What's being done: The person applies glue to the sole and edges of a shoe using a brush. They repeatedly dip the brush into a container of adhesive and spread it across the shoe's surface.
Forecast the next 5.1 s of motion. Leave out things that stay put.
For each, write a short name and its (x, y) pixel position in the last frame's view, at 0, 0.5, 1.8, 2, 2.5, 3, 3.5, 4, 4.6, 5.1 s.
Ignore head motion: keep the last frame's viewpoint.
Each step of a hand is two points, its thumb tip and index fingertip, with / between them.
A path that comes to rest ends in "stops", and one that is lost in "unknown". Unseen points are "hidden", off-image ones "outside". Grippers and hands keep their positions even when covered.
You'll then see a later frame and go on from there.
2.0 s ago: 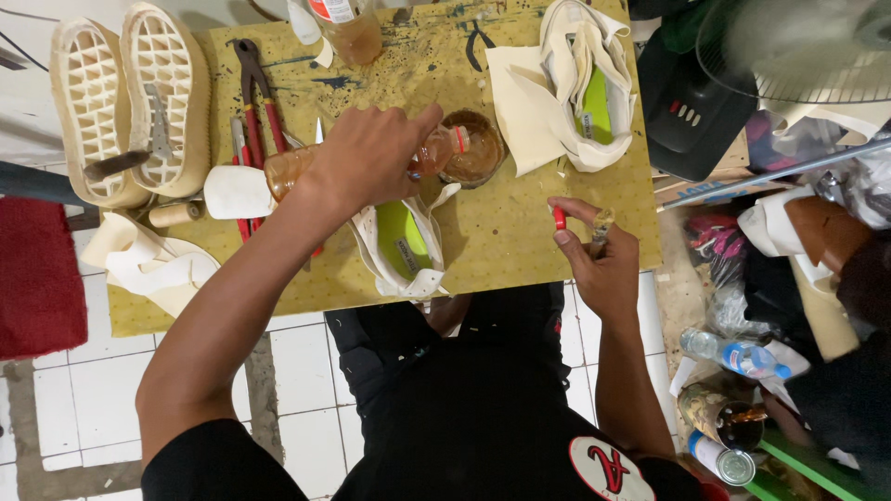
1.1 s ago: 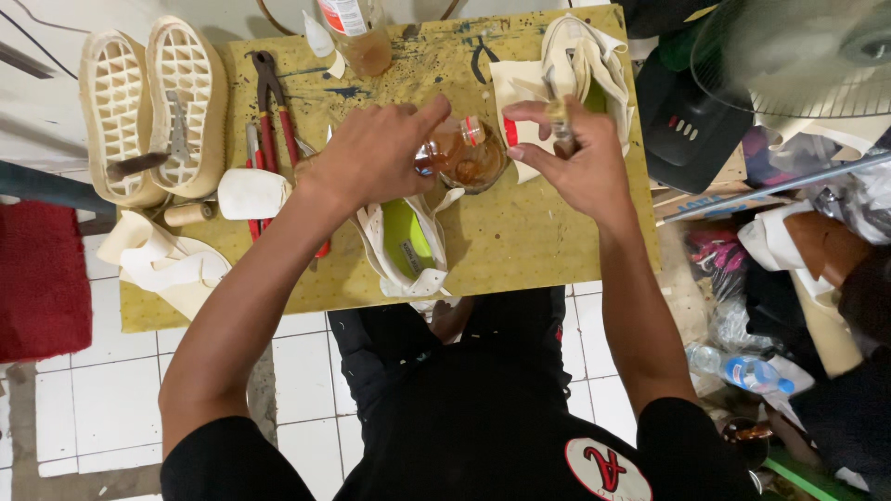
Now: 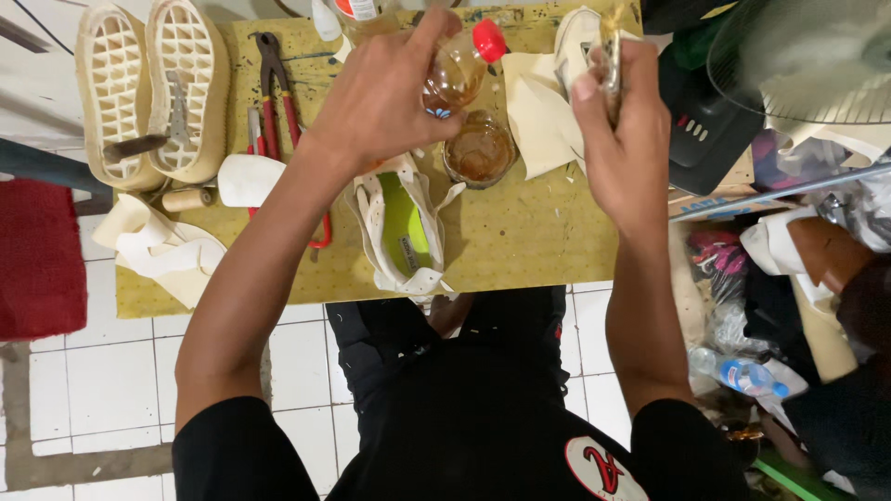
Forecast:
plastic bottle of amber glue: (440, 86) (431, 33) (376, 81) stops
wooden-handled glue brush: (611, 72) (549, 206) (487, 337) (506, 372) (522, 213) (522, 169) (561, 163) (568, 167) (527, 299) (509, 300)
cream shoe with green insole: (400, 227) (400, 227) (357, 275) (334, 299) (350, 323) (353, 319) (358, 317) (351, 326) (337, 329) (335, 330)
left hand: (458, 126)/(455, 49) (492, 42)/outside (352, 240)/(328, 210) (319, 238)/(318, 242) (371, 259)/(372, 271) (353, 245)/(356, 261) (356, 238)/(361, 253) (369, 249)/(372, 262) (390, 257)/(381, 275) (394, 258)/(386, 277)
right hand: (579, 90)/(593, 80) (545, 218)/(536, 199) (428, 352)/(467, 341) (447, 407)/(482, 373) (528, 246)/(530, 226) (521, 178)/(512, 168) (586, 144)/(562, 157) (593, 151)/(566, 169) (540, 309)/(535, 288) (518, 311)/(508, 298)

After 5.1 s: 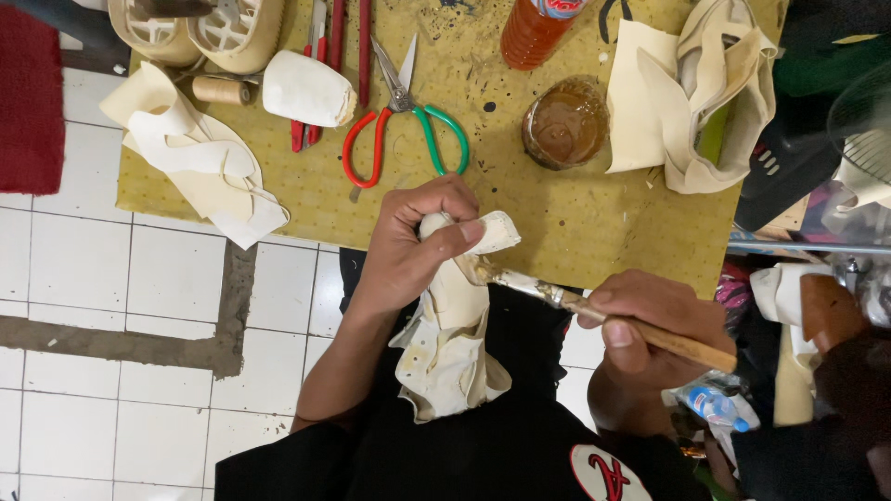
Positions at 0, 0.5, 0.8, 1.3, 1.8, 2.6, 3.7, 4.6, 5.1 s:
wooden-handled glue brush: (601, 315) (594, 308) (595, 309) (609, 315) (618, 317) (596, 327) (619, 322) (609, 302) (605, 305)
right hand: (613, 330)/(598, 311) (604, 323)/(592, 306) (601, 328)/(591, 309) (613, 330)/(603, 309) (619, 321)/(607, 316) (597, 345)/(590, 322) (618, 334)/(612, 318) (621, 307)/(609, 292) (609, 316)/(601, 295)

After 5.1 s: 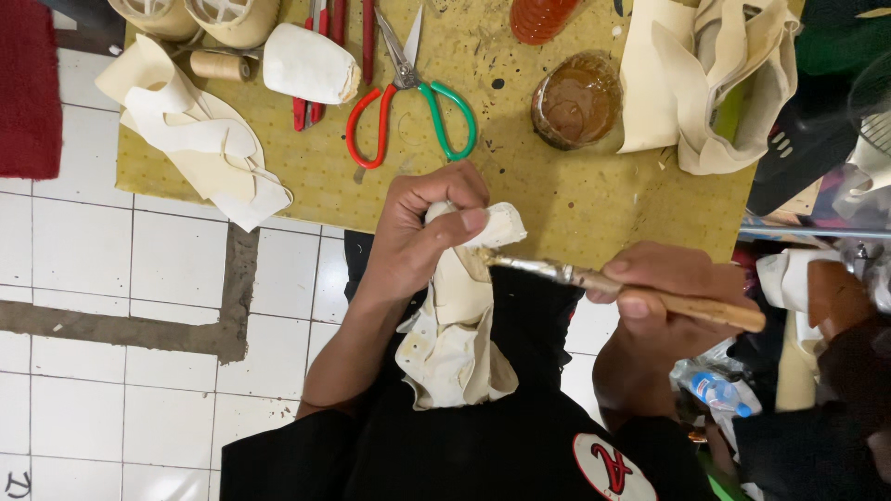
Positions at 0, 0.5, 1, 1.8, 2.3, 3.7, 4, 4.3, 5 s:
wooden-handled glue brush: (620, 288) (662, 153) (684, 143) (693, 223) (584, 315) (594, 312) (601, 315) (609, 315) (630, 302)
left hand: (488, 223)/(471, 242) (469, 211)/(460, 233) (474, 207)/(465, 232) (489, 203)/(476, 227) (492, 204)/(484, 228) (495, 212)/(487, 234) stops
right hand: (623, 299)/(615, 278) (667, 158)/(665, 155) (695, 143)/(680, 154) (714, 263)/(717, 234) (585, 345)/(599, 338) (598, 329)/(599, 315) (627, 335)/(619, 318) (614, 323)/(608, 311) (634, 310)/(627, 302)

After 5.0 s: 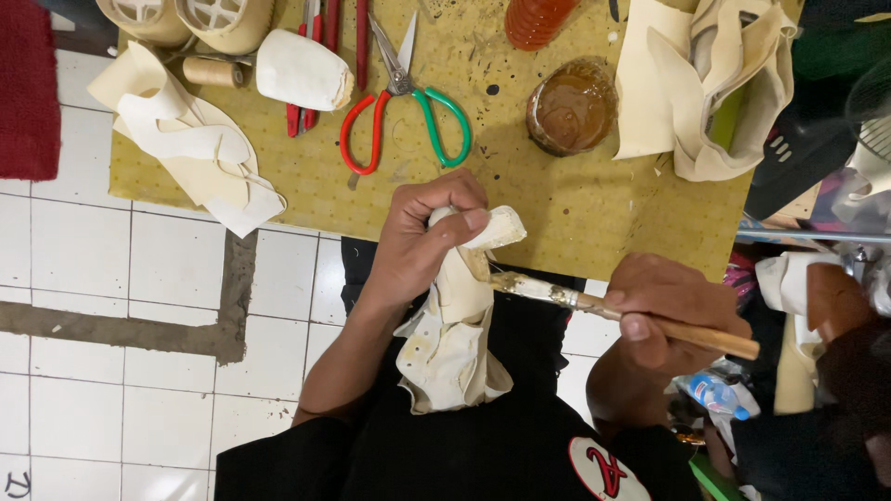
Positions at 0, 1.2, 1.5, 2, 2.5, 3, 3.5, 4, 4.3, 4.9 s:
wooden-handled glue brush: (621, 313) (626, 318) (609, 306) (638, 306) (542, 290) (640, 248) (695, 218) (678, 130) (704, 107) (780, 39)
cream shoe with green insole: (454, 315) (452, 323) (456, 324) (451, 324) (429, 275) (541, 266) (565, 254) (597, 246) (607, 226) (626, 215)
left hand: (487, 222)/(471, 245) (483, 229)/(475, 251) (493, 231)/(483, 251) (488, 233)/(478, 253) (379, 178)/(389, 201) (427, 277)/(425, 208) (433, 262)/(417, 255) (411, 364)/(404, 365) (444, 309)/(409, 267) (454, 328)/(462, 309)
right hand: (625, 321)/(618, 313) (636, 329)/(631, 311) (619, 326)/(607, 307) (638, 311)/(622, 308) (463, 397)/(520, 333) (620, 338)/(633, 316) (709, 287)/(690, 231) (804, 178)/(685, 157) (772, 231)/(753, 121) (818, 192)/(778, 62)

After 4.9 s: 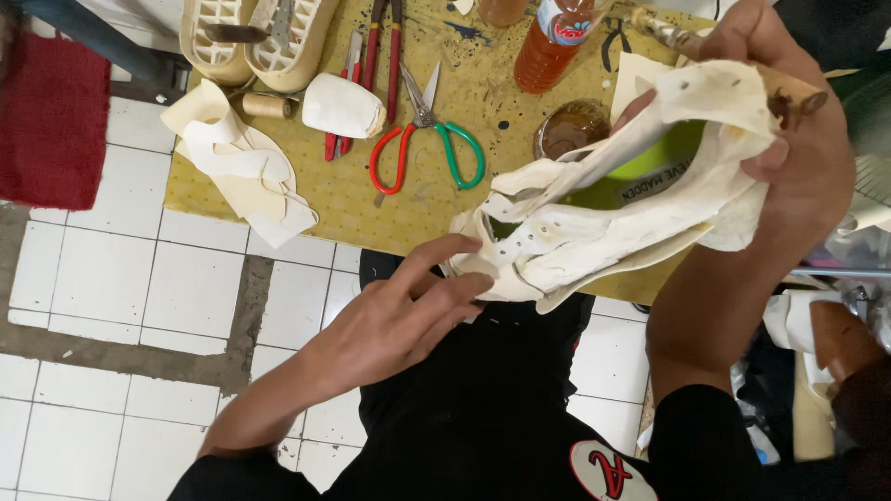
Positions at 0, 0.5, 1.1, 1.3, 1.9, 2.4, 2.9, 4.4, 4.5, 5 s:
wooden-handled glue brush: (724, 61) (658, 51) (653, 77) (667, 143) (648, 180) (681, 194) (693, 306) (682, 356) (660, 350) (681, 347)
cream shoe with green insole: (620, 202) (600, 199) (477, 185) (363, 197) (349, 211) (392, 189) (433, 174) (452, 183) stops
left hand: (472, 315)/(481, 292) (485, 332)/(512, 321) (503, 362)/(499, 329) (477, 362)/(436, 312) (475, 341)/(406, 304) (496, 344)/(445, 269) (503, 351)/(495, 219) (507, 364)/(500, 213) (507, 368)/(500, 215) (510, 374)/(501, 221)
right hand: (760, 164)/(729, 83) (672, 135)/(637, 72) (636, 86)/(631, 97) (694, 118)/(652, 138) (656, 179)/(639, 173) (697, 184)/(666, 195) (719, 318)/(695, 297) (659, 371)/(655, 349) (647, 370)/(646, 341) (667, 368)/(675, 342)

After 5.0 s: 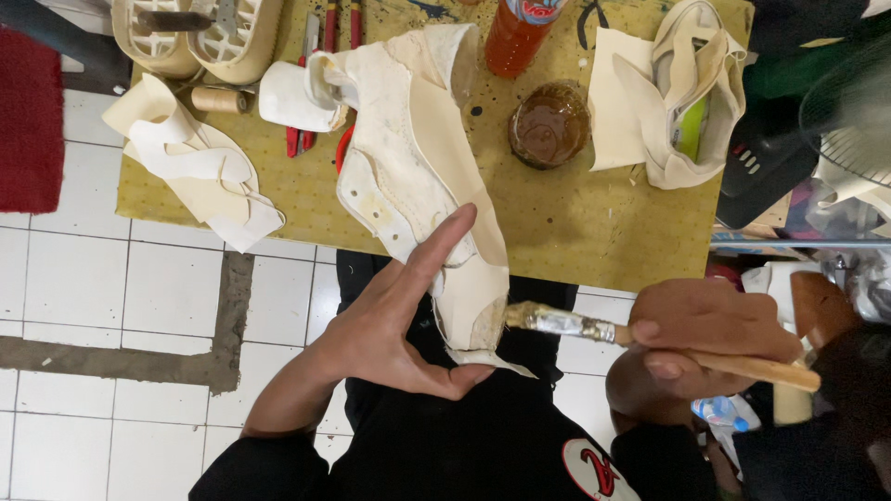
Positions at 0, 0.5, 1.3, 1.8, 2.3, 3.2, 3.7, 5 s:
wooden-handled glue brush: (657, 345) (650, 363) (641, 356) (681, 347) (676, 314) (659, 173) (647, 302) (674, 324)
cream shoe with green insole: (418, 184) (419, 182) (427, 180) (413, 167) (407, 164) (310, 190) (326, 189) (328, 194)
left hand: (484, 379)/(467, 222) (482, 376)/(453, 217) (494, 375)/(483, 215) (500, 361)/(490, 214) (505, 359)/(490, 223) (516, 356)/(522, 331) (523, 367)/(539, 312) (503, 336)/(520, 298)
right hand: (643, 367)/(651, 340) (637, 383)/(629, 356) (623, 375)/(624, 347) (649, 340)/(676, 347) (664, 328)/(666, 308) (659, 164)/(642, 194) (656, 310)/(630, 294) (661, 332)/(644, 321)

